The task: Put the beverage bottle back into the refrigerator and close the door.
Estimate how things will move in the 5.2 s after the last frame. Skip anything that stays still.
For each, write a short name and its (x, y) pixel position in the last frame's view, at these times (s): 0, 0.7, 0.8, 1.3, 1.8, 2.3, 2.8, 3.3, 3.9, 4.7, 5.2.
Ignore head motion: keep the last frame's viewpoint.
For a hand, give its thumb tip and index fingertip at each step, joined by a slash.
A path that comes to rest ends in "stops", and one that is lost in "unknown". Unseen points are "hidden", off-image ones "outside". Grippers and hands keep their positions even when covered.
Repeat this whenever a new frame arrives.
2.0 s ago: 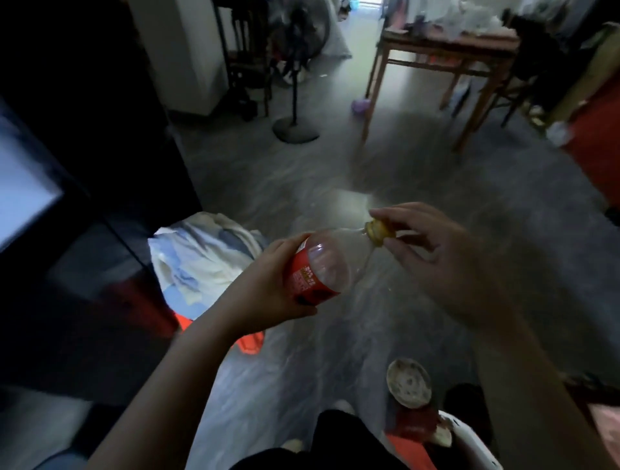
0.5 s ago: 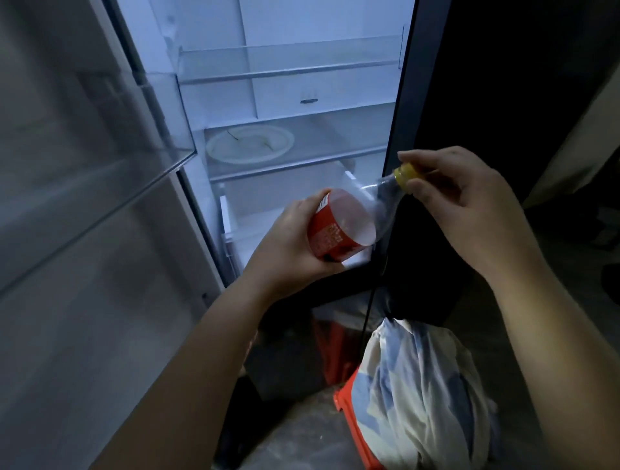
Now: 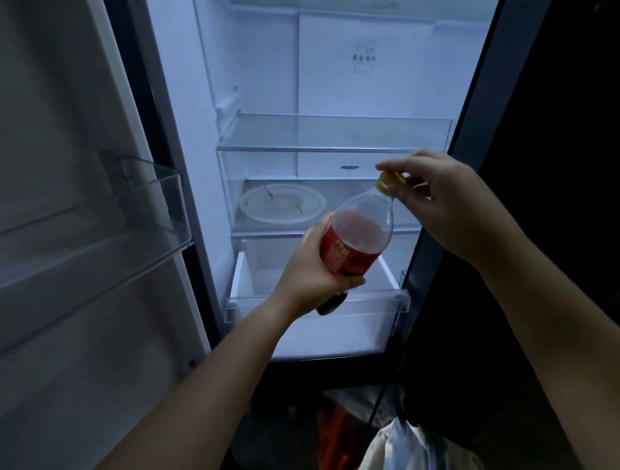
red-label cola bottle: (353, 242) (346, 238) (349, 239) (360, 240) (359, 242) (360, 243) (363, 241) (363, 243) (362, 243) (358, 241) (314, 237)
yellow bottle cap: (389, 181) (369, 174) (372, 175) (389, 182) (389, 184) (389, 181) hidden hidden hidden hidden (357, 210)
left hand: (365, 280)/(345, 213) (360, 274)/(336, 216) (362, 275)/(339, 215) (368, 276)/(349, 216) (368, 278)/(349, 216) (368, 279)/(353, 216) (370, 279)/(358, 213) (370, 282)/(360, 216) (370, 284)/(358, 216) (365, 280)/(350, 217) (311, 268)/(309, 213)
right hand: (384, 186)/(374, 163) (350, 179)/(370, 177) (353, 177)/(380, 179) (387, 184)/(378, 175) (382, 177)/(379, 171) (374, 183)/(396, 184) (380, 170)/(406, 181) (379, 176)/(405, 181) (387, 160)/(408, 174) (376, 168)/(394, 183) (358, 280)/(363, 278)

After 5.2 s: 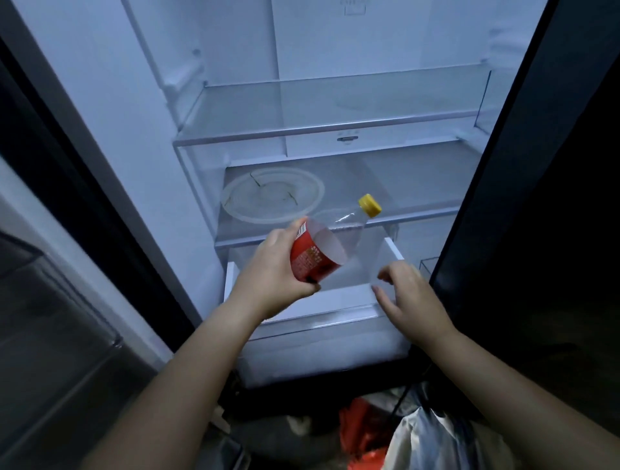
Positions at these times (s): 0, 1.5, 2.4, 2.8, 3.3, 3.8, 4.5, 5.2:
red-label cola bottle: (318, 250) (323, 294) (308, 271) stops
yellow bottle cap: (369, 204) (371, 281) hidden hidden hidden hidden hidden hidden
clear plastic fridge drawer: (318, 315) (318, 315) (318, 315) (328, 316) (322, 304) (317, 280) (311, 264) (315, 276)
left hand: (316, 285)/(306, 213) (331, 301)/(325, 264) (307, 363)/(296, 318) (312, 357)/(295, 317) (307, 339)/(290, 300) (301, 304)/(285, 260) (296, 286)/(280, 250) (253, 429)/(251, 396)
right hand: (375, 288)/(380, 283) (389, 283)/(397, 300) (381, 328)/(382, 305) (366, 346)/(381, 307) (354, 330)/(373, 292) (343, 297)/(361, 257) (331, 277)/(343, 241) (312, 389)/(309, 343)

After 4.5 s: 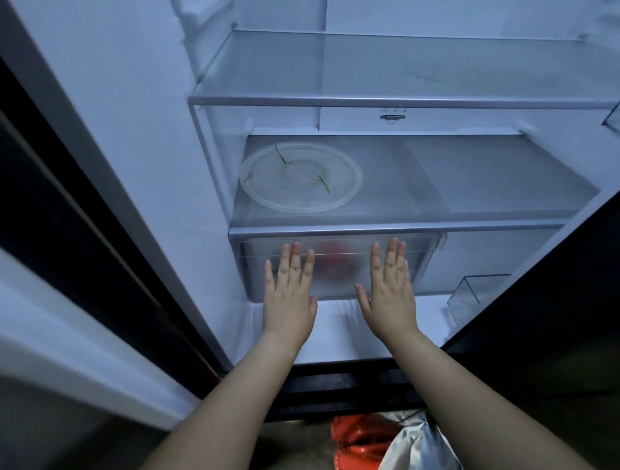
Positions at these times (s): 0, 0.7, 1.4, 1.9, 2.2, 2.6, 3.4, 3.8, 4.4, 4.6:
clear plastic fridge drawer: (336, 264) (341, 280) (341, 280) (341, 280) (341, 280) (341, 280) hidden hidden hidden hidden
dark refrigerator door: (63, 397) (63, 397) (63, 397) outside outside outside hidden outside (426, 327) (425, 291)
left hand: (317, 289)/(305, 246) (257, 469)/(257, 423) outside outside outside unknown
right hand: (358, 283)/(379, 244) (324, 411)/(326, 359) outside outside outside outside unknown

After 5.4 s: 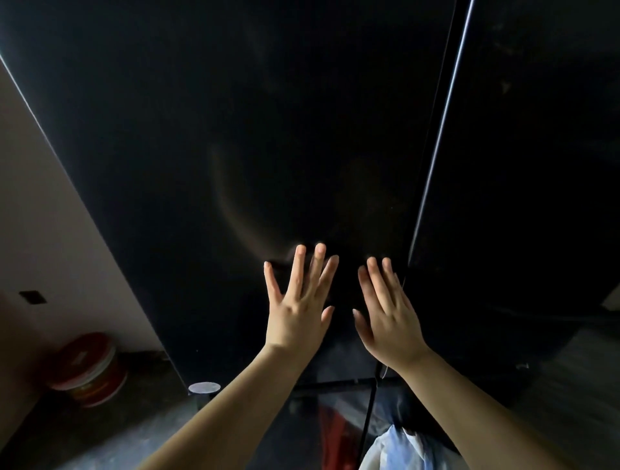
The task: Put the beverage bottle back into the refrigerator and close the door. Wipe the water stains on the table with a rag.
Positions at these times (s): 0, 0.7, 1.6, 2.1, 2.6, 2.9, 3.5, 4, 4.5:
dark refrigerator door: (252, 184) (204, 202) hidden hidden hidden hidden hidden hidden hidden
left hand: (327, 309)/(324, 254) (52, 406)/(31, 354) unknown
right hand: (354, 304)/(364, 266) (118, 348)/(120, 299) unknown

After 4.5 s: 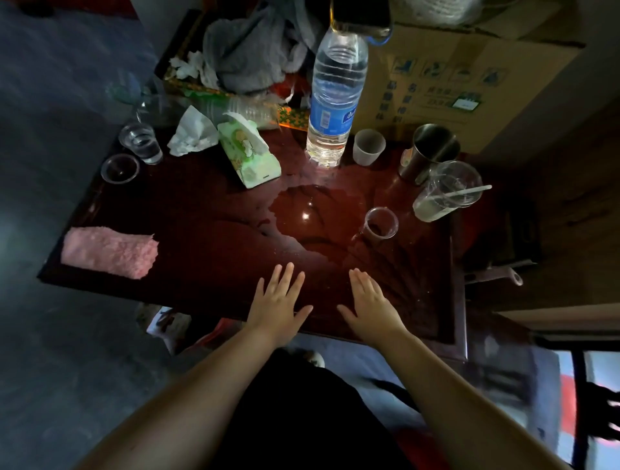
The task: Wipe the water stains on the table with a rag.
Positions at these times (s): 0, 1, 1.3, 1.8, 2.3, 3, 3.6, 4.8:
small clear plastic cup: (378, 227) (377, 224) (396, 226) (434, 253) (437, 257) stops
pink rag: (109, 252) (109, 252) (109, 252) (109, 252) (109, 252) (109, 252) (112, 250) (233, 233)
left hand: (310, 302)/(300, 269) (311, 304)/(299, 268) (311, 304)/(300, 268) (312, 306)/(300, 269) (311, 305)/(300, 269) (281, 310)/(282, 277) (134, 275)/(132, 244) (240, 258)/(248, 222)
right hand: (338, 300)/(352, 266) (369, 233)/(385, 198) (387, 236)/(405, 199) (425, 264)/(448, 232) (428, 265)/(451, 236) (312, 327)/(320, 299) (186, 280)/(194, 250) (265, 296)/(286, 276)

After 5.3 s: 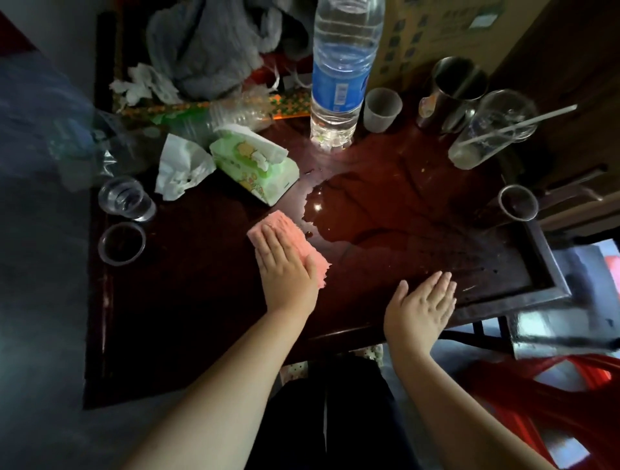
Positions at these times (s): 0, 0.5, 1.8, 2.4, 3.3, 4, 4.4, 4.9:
pink rag: (289, 248) (303, 230) (318, 212) (337, 186) (354, 170) (386, 176) stops
left hand: (303, 255)/(271, 236) (318, 240)/(293, 209) (332, 216)/(314, 187) (354, 188)/(350, 159) (366, 170)/(373, 146) (393, 182)/(419, 176) (334, 253)/(315, 225) (334, 259)/(308, 230)
right hand: (406, 282)/(443, 274) (398, 286)/(436, 276) (425, 273)/(430, 254) (425, 273)/(428, 256) (423, 274)/(426, 260) stops

